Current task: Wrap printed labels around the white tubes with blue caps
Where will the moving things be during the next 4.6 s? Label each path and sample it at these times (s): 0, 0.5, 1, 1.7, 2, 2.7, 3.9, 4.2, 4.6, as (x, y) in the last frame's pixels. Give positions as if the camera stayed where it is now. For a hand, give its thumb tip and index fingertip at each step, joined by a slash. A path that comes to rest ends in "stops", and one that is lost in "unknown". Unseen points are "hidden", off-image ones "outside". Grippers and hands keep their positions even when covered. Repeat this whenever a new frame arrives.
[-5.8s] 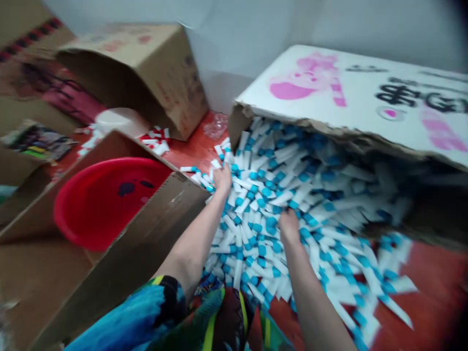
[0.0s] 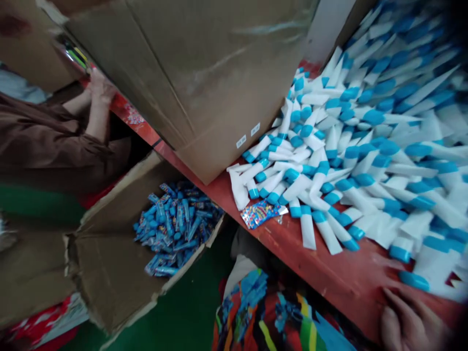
pile of white tubes with blue caps: (358, 156) (358, 156) (358, 156) (422, 140) (427, 146) (430, 169) stops
stack of blue printed labels: (260, 213) (260, 213) (260, 213) (260, 213) (260, 213) (257, 209) (312, 243) (315, 246) (326, 249)

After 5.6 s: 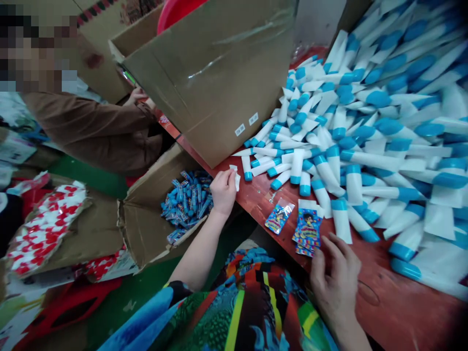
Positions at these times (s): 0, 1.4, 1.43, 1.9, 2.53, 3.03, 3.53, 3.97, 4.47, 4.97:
blue printed sleeve label: hidden hidden hidden hidden hidden (316, 240) (351, 248) (356, 259) (355, 259) (361, 257)
white tube with blue cap: hidden hidden hidden (341, 209) (361, 257) (355, 253) (381, 265) (409, 278) (401, 279) (408, 282)
crumpled white tissue: (235, 177) (257, 205) (252, 198) (237, 167) stops
left hand: (235, 171)/(237, 173) (252, 190)/(252, 192) (246, 185)/(246, 185) (299, 211)/(288, 219) (304, 225)/(299, 230) (318, 224)/(311, 234) (357, 248)/(343, 254) (379, 259)/(348, 266) (380, 258)/(345, 263) (368, 259)/(355, 270)
right hand: (313, 248)/(314, 234) (271, 226)/(265, 230) (276, 226)/(270, 229) (333, 217)/(337, 206) (343, 247)/(352, 241) (335, 243)/(340, 241) unknown

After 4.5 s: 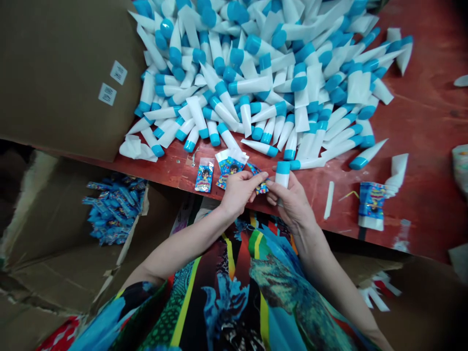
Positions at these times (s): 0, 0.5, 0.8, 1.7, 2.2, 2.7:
blue printed sleeve label: (258, 179) (263, 175) (261, 180) (260, 176) (257, 174) (254, 163)
white tube with blue cap: (282, 175) (289, 175) (284, 176) (276, 196) (273, 194) (272, 190)
left hand: (273, 168)/(254, 186) (268, 174)/(259, 187) (265, 170)/(258, 187) (257, 160)/(252, 179) (255, 162)/(251, 179) (273, 169)/(261, 191)
right hand: (261, 180)/(274, 173) (269, 173)/(276, 172) (268, 173)/(275, 174) (268, 201)/(268, 178) (262, 198)/(267, 175) (262, 190)/(261, 175)

